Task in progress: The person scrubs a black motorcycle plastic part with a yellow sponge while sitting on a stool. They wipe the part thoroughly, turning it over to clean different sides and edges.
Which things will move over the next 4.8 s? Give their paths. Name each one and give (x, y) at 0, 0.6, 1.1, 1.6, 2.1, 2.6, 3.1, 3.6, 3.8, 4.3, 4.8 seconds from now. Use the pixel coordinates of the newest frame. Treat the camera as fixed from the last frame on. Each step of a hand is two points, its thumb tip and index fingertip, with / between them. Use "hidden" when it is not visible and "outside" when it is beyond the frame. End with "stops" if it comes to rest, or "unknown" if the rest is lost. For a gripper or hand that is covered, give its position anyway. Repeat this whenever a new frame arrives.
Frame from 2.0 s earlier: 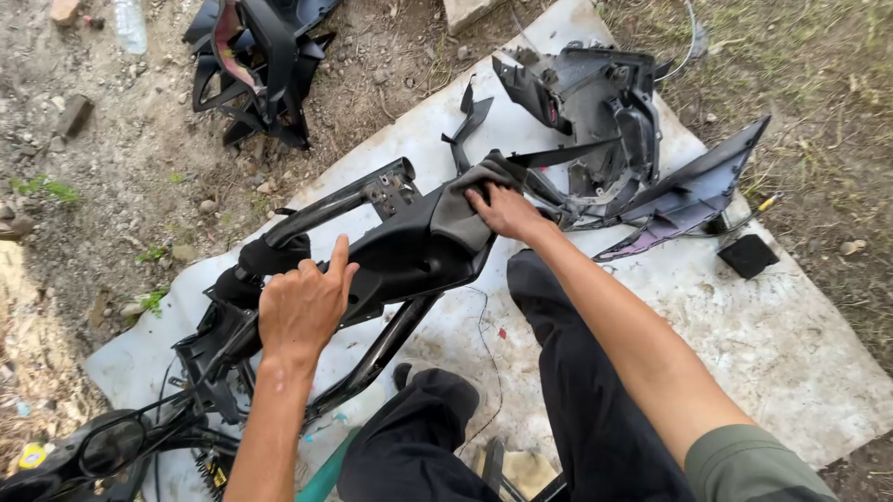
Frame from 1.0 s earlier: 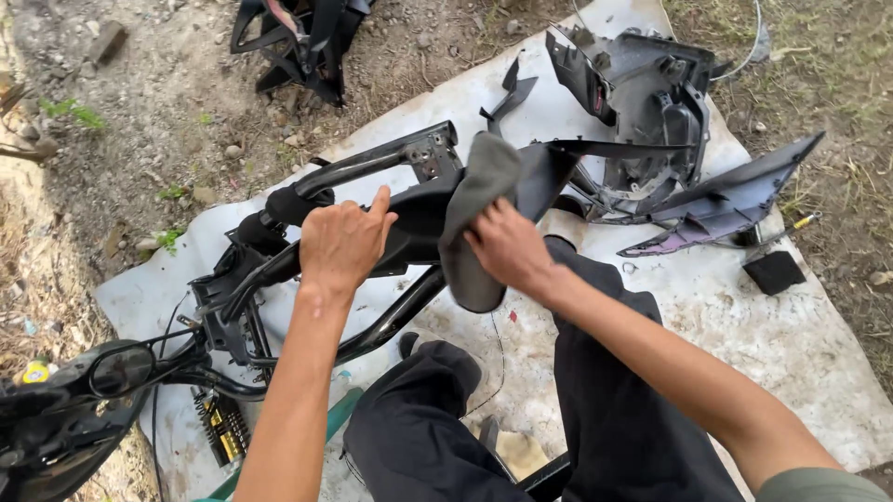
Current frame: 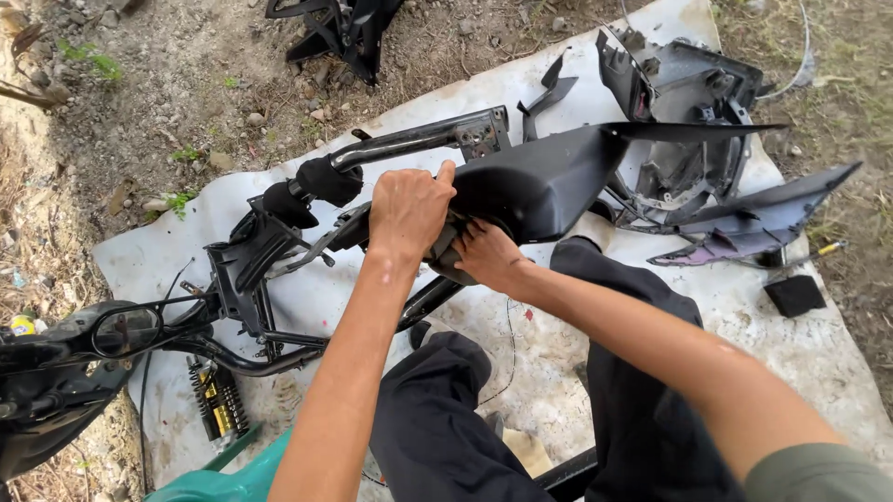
large black plastic motorcycle panel: (513, 188) (523, 188) (510, 187) (548, 192) (470, 204) (498, 201) (484, 195) (522, 203) (507, 203) (509, 208) (517, 215)
grey and yellow cleaning cloth: (453, 248) (462, 250) (485, 235) (501, 191) (534, 184) (597, 178) (534, 170) (509, 167) (526, 171) (574, 156) (609, 172)
right hand: (458, 269)/(463, 241) (447, 249)/(443, 208) (493, 262)/(500, 224) (470, 223)/(497, 172) (539, 168)/(554, 148) (640, 143)/(637, 138) (511, 230)/(519, 195) (469, 227)/(474, 174) (487, 207)/(508, 155) (554, 161)/(571, 138) (626, 209)/(610, 179)

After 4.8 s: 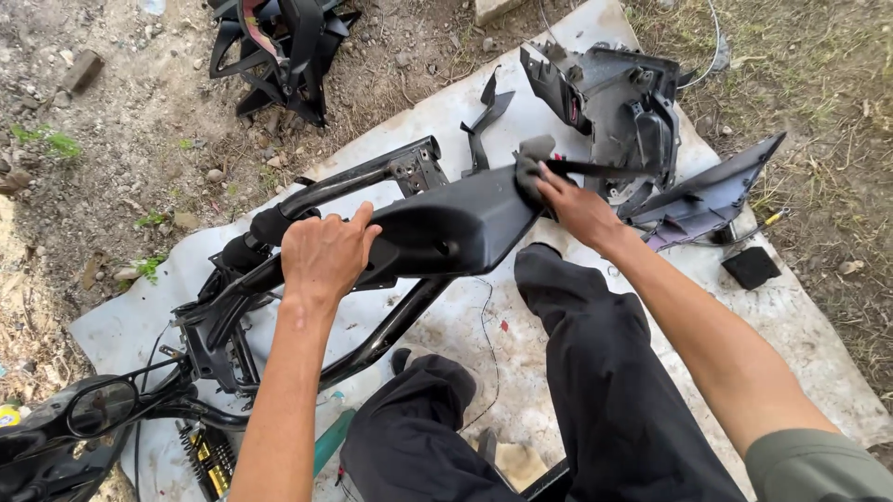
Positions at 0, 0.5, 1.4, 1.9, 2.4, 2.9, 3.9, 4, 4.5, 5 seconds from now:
large black plastic motorcycle panel: (444, 227) (428, 227) (358, 266) (356, 296) (375, 269) (388, 263) (381, 264) (377, 269) (372, 275) (379, 265)
grey and yellow cleaning cloth: (534, 170) (515, 214) (442, 202) (350, 235) (300, 230) (235, 249) (303, 243) (282, 249) (318, 225) (312, 224)
left hand: (377, 228)/(362, 212) (373, 224)/(354, 218) (278, 334)/(194, 305) (297, 262)/(274, 273) (295, 268)/(266, 249) (306, 268)/(285, 237) (295, 287)/(276, 261) (303, 283)/(281, 266) (292, 280)/(271, 256) (291, 278)/(267, 249)
right hand: (557, 203)/(537, 177) (537, 234)/(514, 214) (448, 253)/(436, 230) (364, 250)/(352, 215) (321, 248)/(298, 211) (242, 296)/(203, 250) (309, 274)/(293, 238) (292, 295)/(268, 256) (317, 248)/(303, 215) (311, 248)/(298, 214)

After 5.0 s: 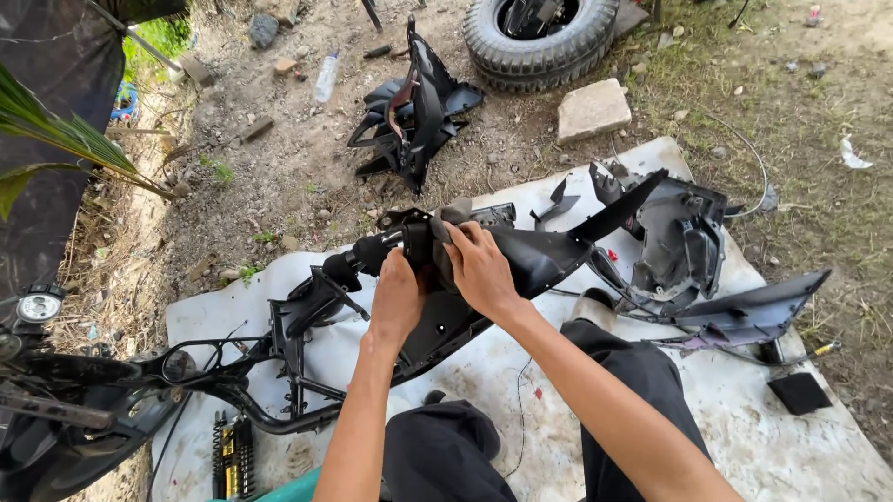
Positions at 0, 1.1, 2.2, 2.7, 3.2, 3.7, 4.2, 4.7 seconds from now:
large black plastic motorcycle panel: (477, 283) (460, 286) (462, 284) (464, 282) (477, 296) (517, 315) (524, 330) (491, 300)
grey and yellow cleaning cloth: (452, 230) (488, 251) (494, 254) (503, 259) (537, 248) (587, 280) (574, 302) (573, 313)
left hand: (412, 278)/(404, 251) (426, 272)/(403, 255) (424, 274)/(398, 260) (428, 286)/(410, 268) (411, 314)/(412, 294) (426, 340)/(429, 314) (440, 352)/(442, 324) (431, 334)/(372, 341)
right hand: (447, 246)/(444, 223) (472, 264)/(475, 240) (502, 264)/(495, 240) (517, 292)/(510, 269) (528, 305)/(523, 283) (592, 271)/(582, 268) (563, 317)/(565, 303) (559, 326)/(564, 296)

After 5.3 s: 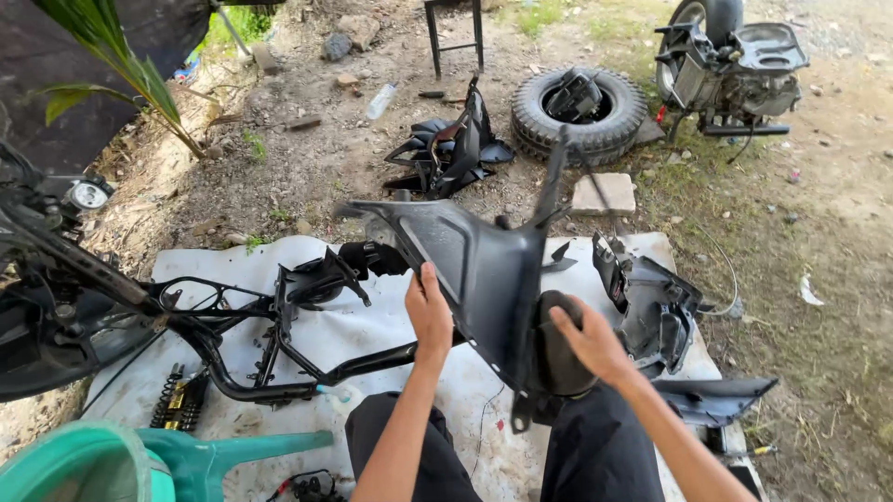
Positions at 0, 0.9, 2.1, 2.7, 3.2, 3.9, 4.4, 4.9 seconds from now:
large black plastic motorcycle panel: (491, 279) (487, 308) (490, 311) (492, 335) (493, 343) (487, 340) (490, 334) (454, 341)
grey and yellow cleaning cloth: (561, 344) (477, 239) (496, 343) (505, 233) (498, 225) (486, 223) (480, 222) (471, 288)
left hand: (426, 265)/(440, 276) (436, 277)/(442, 287) (450, 280)/(454, 295) (460, 287)/(461, 298) (463, 295)/(461, 304) (452, 292)/(453, 304) (459, 301)/(455, 312) (422, 294)/(422, 308)
right hand: (553, 314)/(552, 307) (451, 288)/(443, 253) (457, 400)/(452, 361) (485, 261)/(488, 222) (479, 255)/(478, 217) (470, 274)/(459, 240) (478, 238)/(476, 206) (469, 327)/(453, 293)

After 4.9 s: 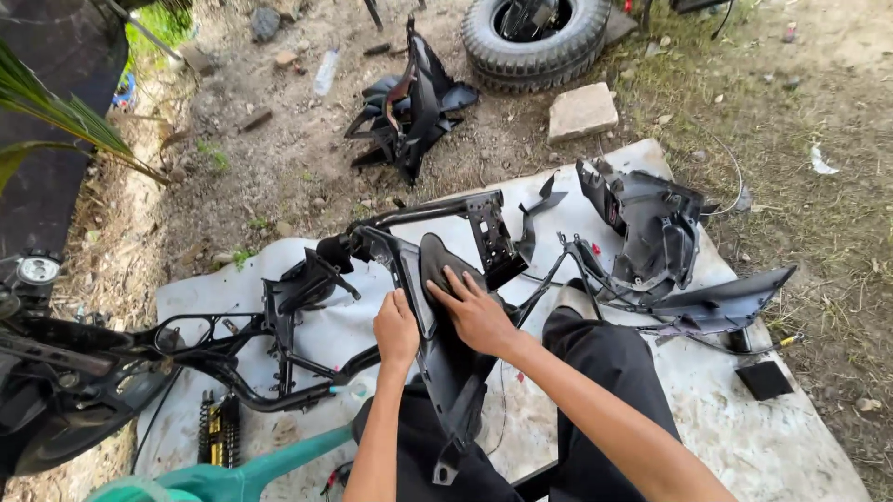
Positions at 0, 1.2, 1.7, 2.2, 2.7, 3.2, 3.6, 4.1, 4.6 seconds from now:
large black plastic motorcycle panel: (444, 328) (455, 306) (456, 285) (461, 288) (447, 223) (447, 235) (454, 232) (453, 231) (456, 219)
grey and yellow cleaning cloth: (446, 272) (492, 328) (497, 301) (493, 273) (480, 299) (480, 300) (498, 277) (511, 274) (504, 249)
left hand: (399, 289)/(405, 302) (412, 287)/(416, 301) (411, 268)/(416, 280) (423, 266)/(428, 276) (392, 230)/(396, 240) (404, 254)/(408, 265) (428, 257)/(416, 261) (451, 267)/(430, 265) (460, 255)/(427, 253)
right hand: (454, 312)/(429, 282) (497, 392)/(482, 378) (494, 368)/(471, 351) (515, 299)/(496, 281) (493, 340)/(469, 329) (505, 337)/(475, 326) (516, 314)/(492, 301) (521, 313)/(503, 295) (500, 263)/(493, 236)

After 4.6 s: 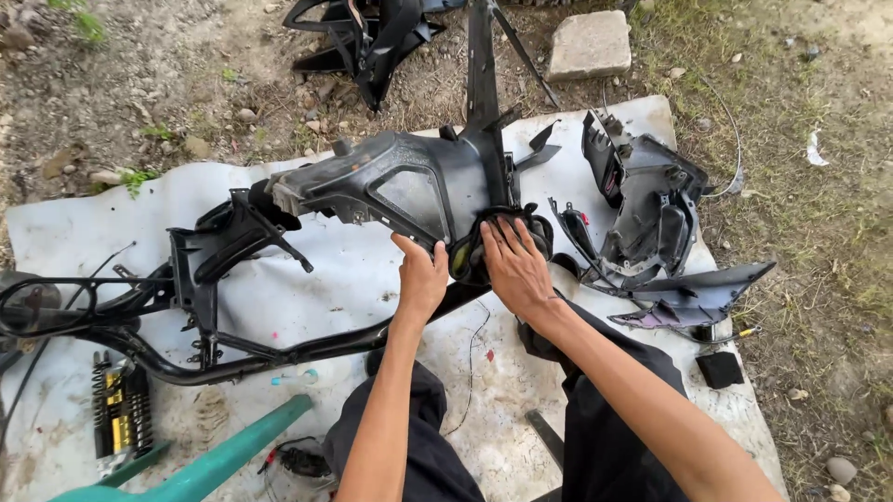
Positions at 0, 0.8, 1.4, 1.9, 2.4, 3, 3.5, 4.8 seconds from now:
large black plastic motorcycle panel: (440, 192) (435, 227) (430, 225) (441, 211) (426, 222) (427, 215) (423, 212) (422, 228)
grey and yellow cleaning cloth: (500, 244) (519, 228) (487, 179) (479, 276) (478, 189) (483, 221) (475, 225) (479, 202)
left hand: (442, 243)/(395, 231) (419, 291)/(385, 268) (428, 287)/(398, 271) (432, 281)/(400, 268) (440, 276)/(413, 263) (440, 276)/(403, 255) (443, 274)/(409, 256) (455, 280)/(426, 267)
right hand: (492, 261)/(488, 224) (555, 221)/(554, 208) (483, 232)/(487, 190) (482, 333)/(474, 293) (465, 218)/(459, 174) (469, 265)/(468, 217) (472, 273)/(465, 234) (462, 237)/(446, 208)

